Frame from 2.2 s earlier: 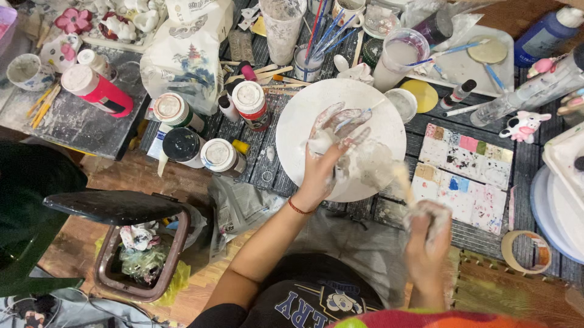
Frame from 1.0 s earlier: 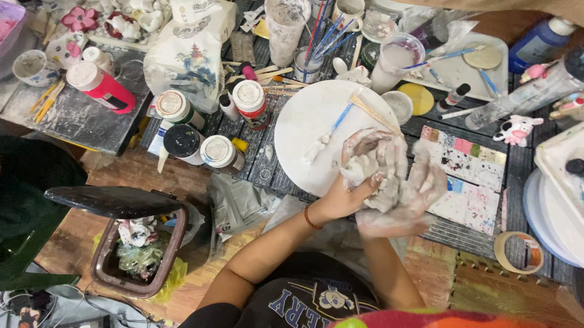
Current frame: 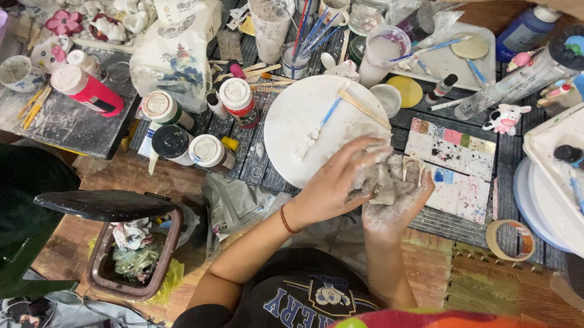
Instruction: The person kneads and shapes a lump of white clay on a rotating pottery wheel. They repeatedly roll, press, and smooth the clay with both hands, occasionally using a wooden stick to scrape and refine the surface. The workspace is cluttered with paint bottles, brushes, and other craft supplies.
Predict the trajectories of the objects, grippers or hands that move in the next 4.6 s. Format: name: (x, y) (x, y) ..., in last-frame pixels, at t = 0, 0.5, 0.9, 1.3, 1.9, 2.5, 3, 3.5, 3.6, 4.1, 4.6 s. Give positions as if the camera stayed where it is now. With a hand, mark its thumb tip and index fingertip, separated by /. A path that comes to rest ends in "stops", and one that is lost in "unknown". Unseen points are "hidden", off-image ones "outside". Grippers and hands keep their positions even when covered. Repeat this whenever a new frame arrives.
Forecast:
lump of white clay: (385, 180) (382, 184) (376, 192) (362, 183) (365, 193) (378, 177) (390, 176) (384, 183) (378, 178) (369, 175) (367, 181)
left hand: (370, 199)/(385, 153) (341, 160)/(359, 130) (368, 179)/(393, 170) (351, 158)/(372, 175) (362, 160)/(365, 178) (349, 204)/(348, 147) (330, 170)/(335, 127) (332, 148)/(372, 138) (334, 141)/(379, 139) (350, 149)/(378, 146) (348, 172)/(374, 153)
right hand: (430, 172)/(410, 161) (429, 173)/(411, 170) (420, 217)/(430, 150) (401, 218)/(425, 173) (389, 202)/(403, 171) (399, 165)/(390, 166) (442, 145)/(421, 151) (404, 181)/(404, 177) (396, 199)/(381, 183) (369, 225)/(361, 195) (375, 190)/(383, 159)

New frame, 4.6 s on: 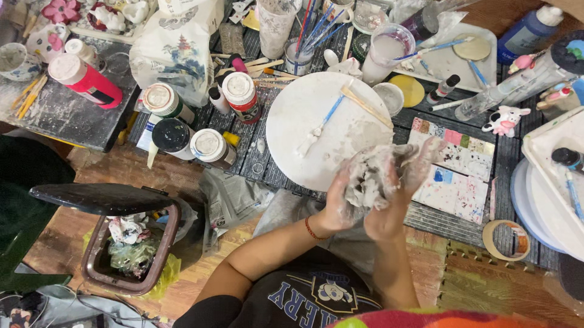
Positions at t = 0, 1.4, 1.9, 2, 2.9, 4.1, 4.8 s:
lump of white clay: (370, 179) (352, 156) (359, 161) (360, 160) (355, 162) (366, 174) (348, 165)
left hand: (350, 170)/(375, 153) (324, 139)/(358, 125) (331, 139)/(369, 128) (332, 140)/(368, 130) (327, 135)/(367, 125) (368, 175)/(377, 152) (347, 154)/(349, 119)
right hand: (378, 189)/(387, 158) (448, 191)/(459, 166) (393, 192)/(456, 164) (396, 192)/(458, 162) (404, 192)/(453, 162) (413, 181)/(425, 149) (435, 189)/(432, 144)

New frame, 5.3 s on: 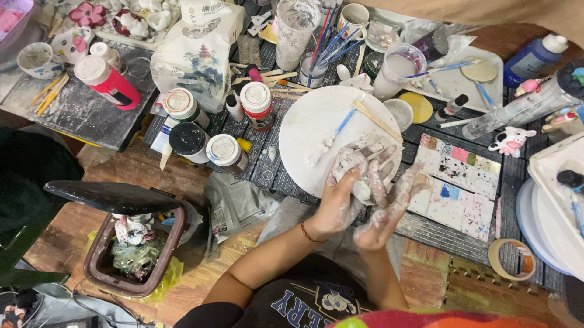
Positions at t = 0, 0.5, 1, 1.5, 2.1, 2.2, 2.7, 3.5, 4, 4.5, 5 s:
lump of white clay: (356, 175) (378, 187) (407, 207) (409, 203) (390, 192) (389, 194) (377, 193) (385, 197) (384, 193) (384, 189) (387, 187)
left hand: (362, 169)/(374, 148) (366, 181)/(381, 160) (393, 221)/(413, 186) (391, 231)/(373, 174) (371, 172)/(409, 175) (373, 174)/(394, 184) (361, 195)/(373, 167) (365, 194)/(382, 172) (367, 205)/(372, 174) (367, 201)/(375, 179) (367, 200)/(377, 170)
right hand: (384, 212)/(414, 175) (390, 216)/(437, 177) (440, 221)/(421, 187) (465, 180)/(430, 194) (391, 203)/(388, 198) (384, 195)/(379, 195) (410, 187)/(439, 163) (373, 208)/(378, 193) (379, 204)/(378, 202) (403, 194)/(416, 159) (393, 180)/(395, 171)

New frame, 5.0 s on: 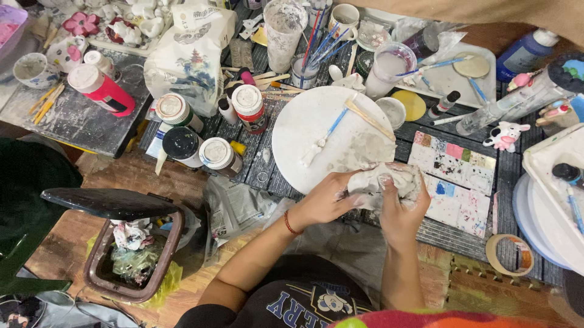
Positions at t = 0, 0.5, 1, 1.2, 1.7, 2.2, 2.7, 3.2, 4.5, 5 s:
lump of white clay: (381, 184) (375, 185) (375, 182) (379, 181) (375, 180) (375, 184) (377, 182) (389, 193) (358, 164) (350, 174)
left hand: (362, 198)/(372, 168) (365, 188)/(368, 170) (362, 187)/(368, 168) (364, 198)/(369, 169) (366, 192)/(371, 172) (355, 170)/(375, 158) (373, 191)/(376, 164) (361, 211)/(369, 143) (330, 139)/(370, 133) (345, 141)/(355, 150)
right hand: (387, 177)/(390, 169) (394, 193)/(395, 164) (400, 182)/(393, 162) (407, 175)/(397, 157) (397, 181)/(390, 164) (412, 185)/(394, 160) (421, 182)/(409, 148) (436, 186)/(421, 147) (389, 213)/(398, 175) (427, 238)/(435, 204)

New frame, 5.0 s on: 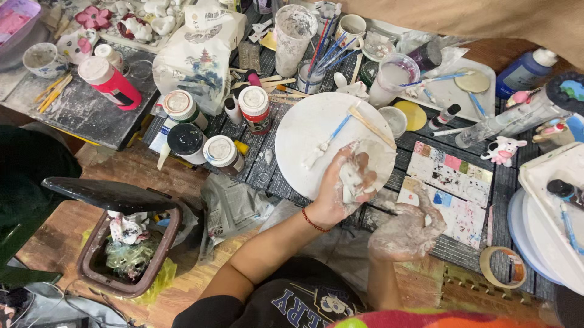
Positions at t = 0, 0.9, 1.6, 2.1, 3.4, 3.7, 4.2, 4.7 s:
lump of white clay: (352, 179) (418, 197) (412, 201) (374, 185) (360, 189) (362, 187) (378, 199) (370, 207)
left hand: (349, 147)/(359, 156) (392, 218)/(414, 184) (368, 165)/(400, 163) (340, 153)/(379, 145) (363, 171)/(363, 183) (368, 204)/(379, 189) (345, 191)/(372, 143) (356, 200)/(387, 200)
right hand: (426, 245)/(434, 213) (447, 194)/(425, 180) (420, 196)/(458, 188) (349, 218)/(368, 186) (419, 234)/(433, 221) (406, 212)/(394, 186) (383, 186)/(422, 166) (398, 223)/(451, 217)

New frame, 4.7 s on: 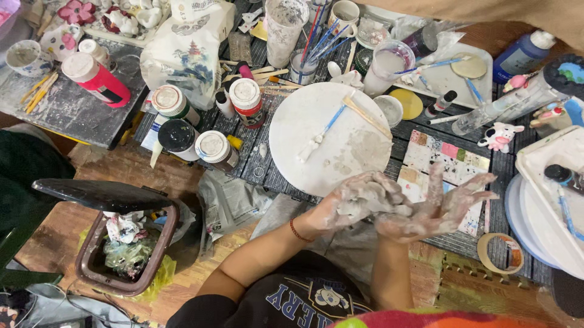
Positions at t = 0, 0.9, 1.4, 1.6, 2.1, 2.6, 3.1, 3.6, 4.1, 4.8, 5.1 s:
lump of white clay: (365, 200) (380, 194) (403, 197) (409, 197) (372, 187) (362, 195) (419, 192) (380, 200) (344, 177) (357, 184) (336, 161)
left hand: (351, 195)/(382, 193) (368, 186)/(373, 150) (354, 181)/(362, 139) (362, 166)/(382, 154) (360, 161)/(384, 160) (381, 200)/(385, 194) (365, 222)/(395, 189) (344, 167)/(381, 166) (342, 170)/(358, 160) (368, 186)/(367, 179) (345, 171)/(345, 153)
right hand: (394, 217)/(447, 211) (387, 217)/(391, 170) (459, 185)/(449, 176) (448, 202)/(445, 179) (359, 230)/(366, 199) (415, 227)/(398, 188) (465, 191)/(430, 181) (395, 212)/(401, 182) (333, 215)/(341, 185) (406, 217)/(417, 186) (427, 155)/(423, 151)

